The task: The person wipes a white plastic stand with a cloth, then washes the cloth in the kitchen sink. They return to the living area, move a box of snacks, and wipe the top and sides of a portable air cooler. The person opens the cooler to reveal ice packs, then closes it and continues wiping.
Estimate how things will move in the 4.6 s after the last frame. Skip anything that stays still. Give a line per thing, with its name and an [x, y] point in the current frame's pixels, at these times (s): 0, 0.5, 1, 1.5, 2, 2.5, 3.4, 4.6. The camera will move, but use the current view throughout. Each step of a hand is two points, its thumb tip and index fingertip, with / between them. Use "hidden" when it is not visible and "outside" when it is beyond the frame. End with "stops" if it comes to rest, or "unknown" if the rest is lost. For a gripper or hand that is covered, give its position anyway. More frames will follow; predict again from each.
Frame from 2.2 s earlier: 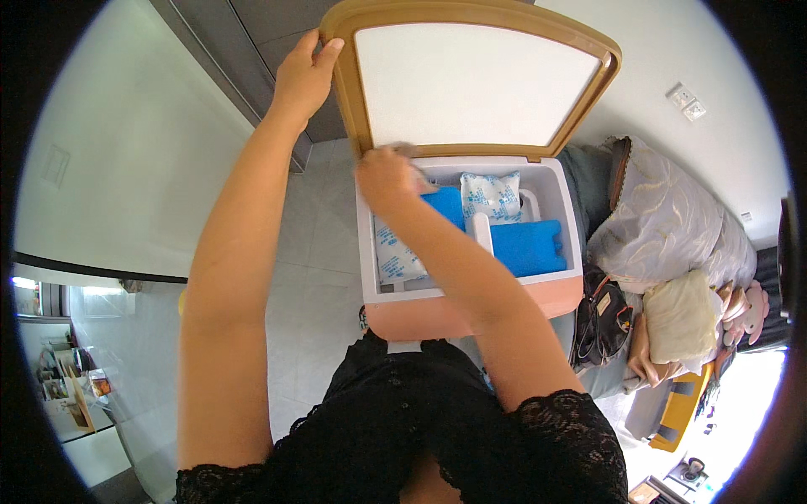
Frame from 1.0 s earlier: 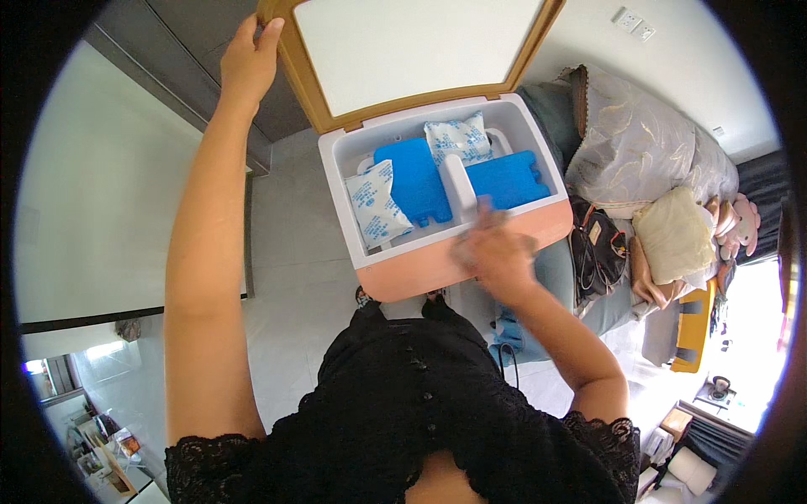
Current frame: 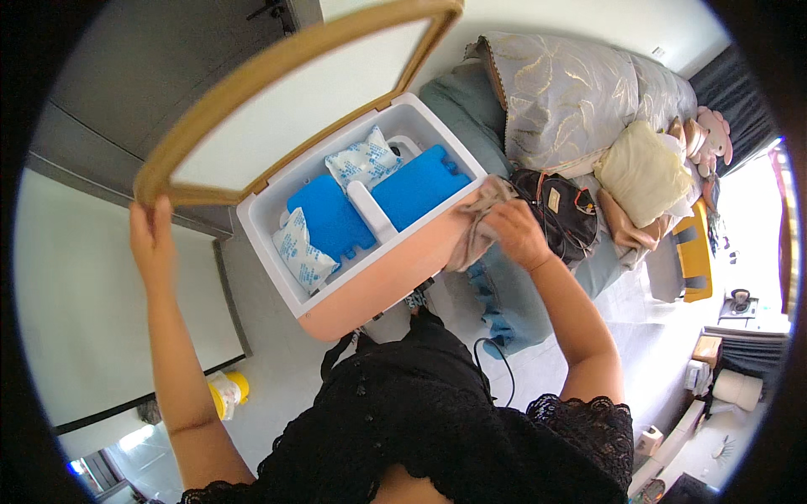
pinkish-grey cleaning cloth: [482, 217] [521, 162] [426, 116] [297, 187] [361, 272] [355, 257] [246, 201] [405, 111]
left hand: [161, 202]/[159, 192] [291, 324]/[294, 318] [287, 281]/[265, 252] [294, 267]/[267, 247] [301, 258]/[274, 242] [382, 304]/[367, 290] [379, 298]/[372, 292] [453, 219]/[411, 189]
right hand: [499, 232]/[491, 222] [538, 140]/[540, 140] [430, 121]/[424, 110] [316, 195]/[299, 179] [389, 289]/[376, 282] [376, 263]/[352, 260] [253, 216]/[245, 215] [393, 119]/[393, 113]

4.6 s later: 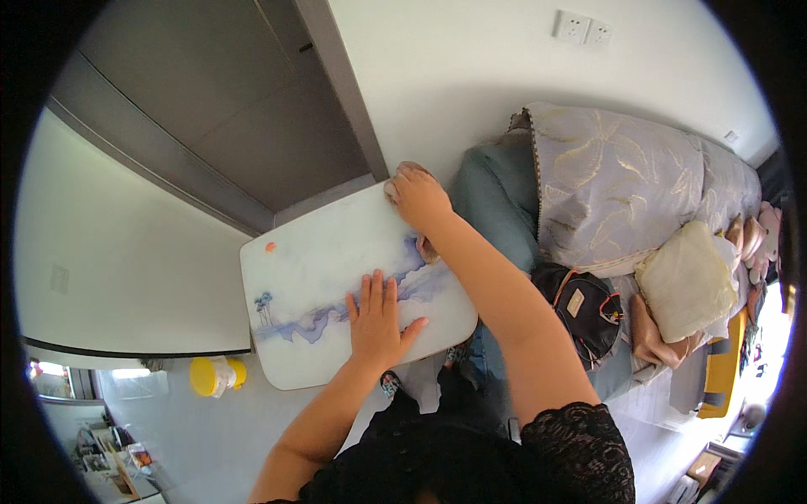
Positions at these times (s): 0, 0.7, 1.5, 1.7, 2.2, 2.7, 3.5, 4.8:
white air cooler with painted lid: [356, 283] [348, 288] [358, 283] [359, 288] [347, 293] [354, 289] [343, 315] [384, 368]
pinkish-grey cleaning cloth: [406, 195] [406, 216] [436, 258] [467, 317] [457, 310] [452, 303] [467, 296] [463, 480]
left hand: [418, 322]/[384, 284] [416, 322]/[380, 285] [441, 310]/[413, 264] [442, 315]/[420, 263] [275, 344]/[251, 321] [274, 354]/[285, 343] [299, 420]/[295, 403] [254, 392]/[259, 382]
right hand: [392, 202]/[394, 195] [402, 225]/[402, 212] [437, 252]/[434, 236] [475, 311]/[474, 294] [473, 305]/[476, 292] [460, 288]/[465, 283] [467, 275]/[468, 269] [476, 475]/[482, 464]

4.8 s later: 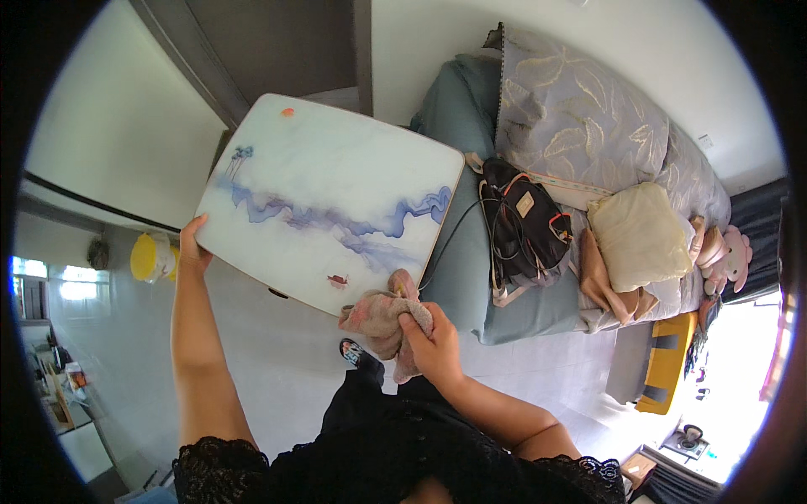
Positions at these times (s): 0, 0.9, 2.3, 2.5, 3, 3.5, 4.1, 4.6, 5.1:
white air cooler with painted lid: [330, 204] [305, 332] [297, 365] [310, 377] [363, 377] [389, 422] [395, 439] [394, 440] [442, 449]
pinkish-grey cleaning cloth: [388, 321] [449, 387] [392, 360] [444, 426] [456, 402] [425, 436] [367, 458] [410, 448] [424, 473]
left hand: [201, 218]/[209, 215] [285, 461]/[282, 448] [345, 496]/[334, 484] outside/[319, 492] outside outside [521, 480]/[512, 486] outside [554, 472]/[545, 477]
right hand: [403, 314]/[411, 308] [450, 374]/[452, 362] [381, 354]/[377, 337] [446, 417]/[439, 403] [436, 405]/[434, 387] [405, 450]/[397, 440] [361, 476]/[334, 468] [390, 465]/[378, 454] [414, 489]/[395, 486]

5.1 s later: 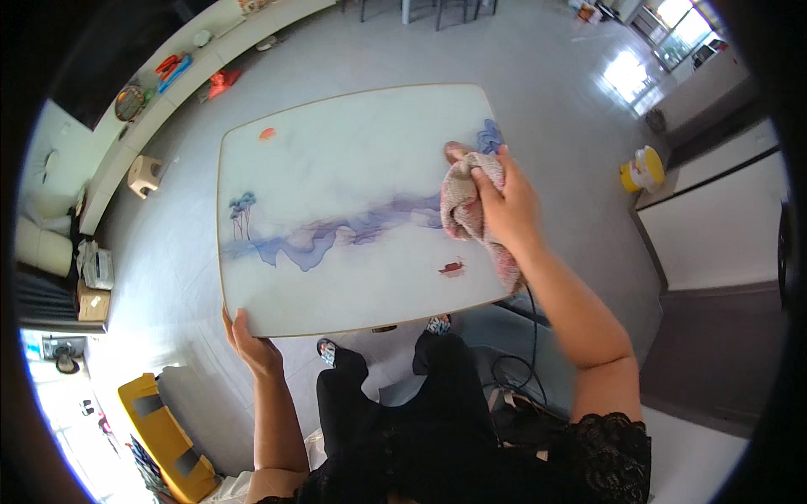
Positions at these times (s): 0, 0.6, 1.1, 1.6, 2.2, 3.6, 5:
pinkish-grey cleaning cloth: [472, 204] [432, 182] [484, 281] [340, 357] [377, 338] [187, 206] [252, 267]
left hand: [238, 309]/[236, 287] [260, 344]/[221, 334] [259, 345]/[244, 320] [248, 353]/[239, 320] [249, 361]/[245, 323] [188, 211]/[179, 199] [259, 270]/[246, 264]
right hand: [478, 172]/[494, 162] [408, 175]/[411, 154] [481, 274]/[493, 277] [359, 345]/[359, 347] [382, 343]/[393, 334] [289, 358]/[286, 297] [420, 225]/[414, 194]

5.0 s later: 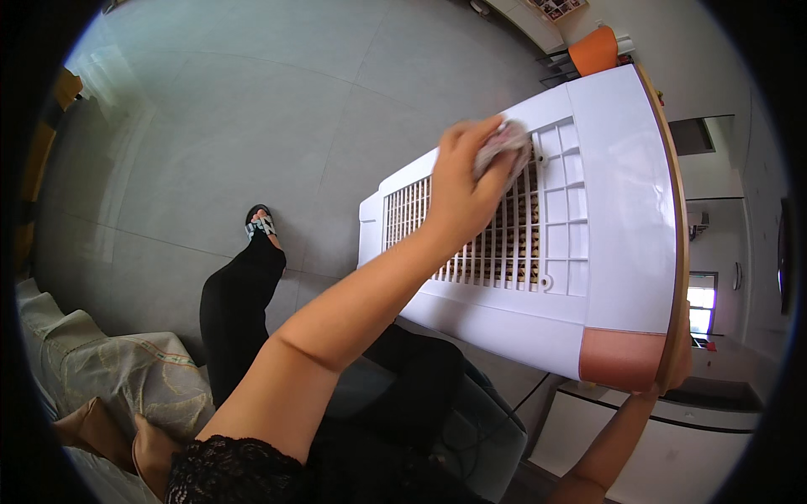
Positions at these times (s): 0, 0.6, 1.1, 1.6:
pinkish-grey cleaning cloth: [504, 149] [535, 148] [530, 160] [553, 156]
left hand: [504, 163]/[507, 137] [534, 168]/[541, 145] [529, 175]/[529, 157] [538, 170]/[538, 158]
right hand: [671, 328]/[682, 310] [665, 333]/[679, 314] [644, 355]/[679, 319] [620, 392]/[676, 316]

